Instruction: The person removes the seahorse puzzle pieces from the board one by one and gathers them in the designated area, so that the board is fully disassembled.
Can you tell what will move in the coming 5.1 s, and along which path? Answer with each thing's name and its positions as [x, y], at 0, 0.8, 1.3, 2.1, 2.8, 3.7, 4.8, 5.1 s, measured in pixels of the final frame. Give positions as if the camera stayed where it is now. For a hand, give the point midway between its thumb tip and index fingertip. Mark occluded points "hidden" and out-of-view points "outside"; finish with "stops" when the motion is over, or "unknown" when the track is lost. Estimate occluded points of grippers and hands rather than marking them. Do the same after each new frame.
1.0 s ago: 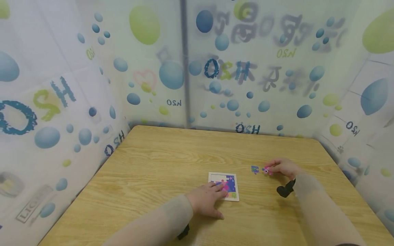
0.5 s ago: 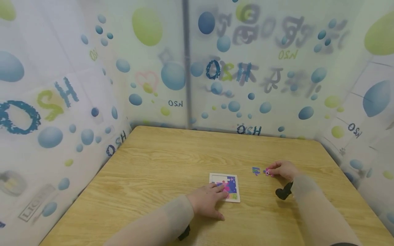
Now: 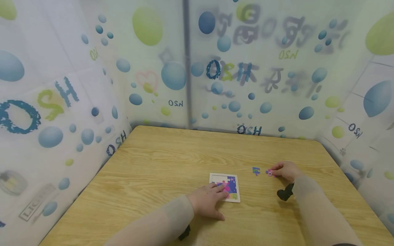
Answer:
right hand: [268, 173] [263, 168] [249, 167] [229, 173] [225, 178] [226, 181] stops

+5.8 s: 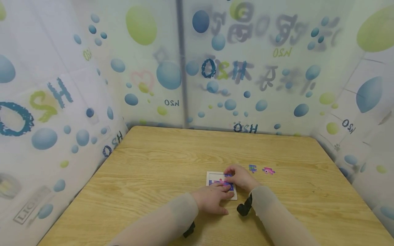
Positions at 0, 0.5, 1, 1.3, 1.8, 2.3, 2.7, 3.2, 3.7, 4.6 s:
dark blue corner puzzle piece: [227, 176] [228, 176] [228, 176] [228, 176] [228, 175] [228, 175] [228, 175] [228, 175] [230, 174] [255, 169]
right hand: [221, 177] [222, 177] [224, 176] [224, 176] [224, 176] [225, 175] [224, 176] [224, 175] [225, 172] [250, 167]

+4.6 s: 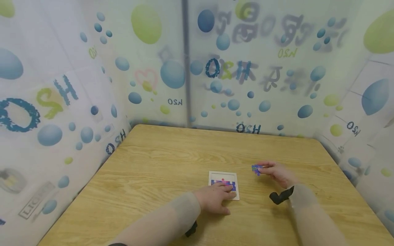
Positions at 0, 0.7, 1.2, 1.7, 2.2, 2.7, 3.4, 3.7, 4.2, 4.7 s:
dark blue corner puzzle piece: [258, 169] [284, 170] [286, 173] stops
right hand: [253, 167] [277, 169] [282, 172] [282, 173] [283, 170] [273, 166] [247, 168] [237, 171] [225, 178] [224, 180]

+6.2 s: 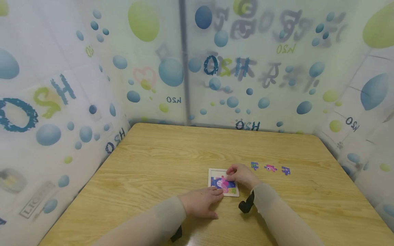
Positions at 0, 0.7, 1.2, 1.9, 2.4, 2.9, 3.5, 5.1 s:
right hand: [223, 175] [209, 179] stops

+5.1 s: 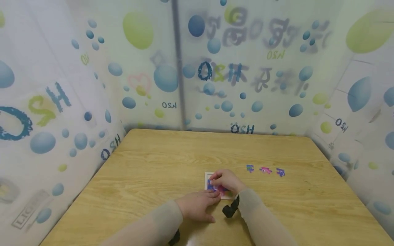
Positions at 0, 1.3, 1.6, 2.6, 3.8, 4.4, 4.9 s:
blue puzzle piece with pale fin: [211, 184] [212, 180] [218, 179] [252, 180] stops
right hand: [207, 183] [209, 179] [214, 176] [247, 179] [236, 177] [215, 181] [214, 183]

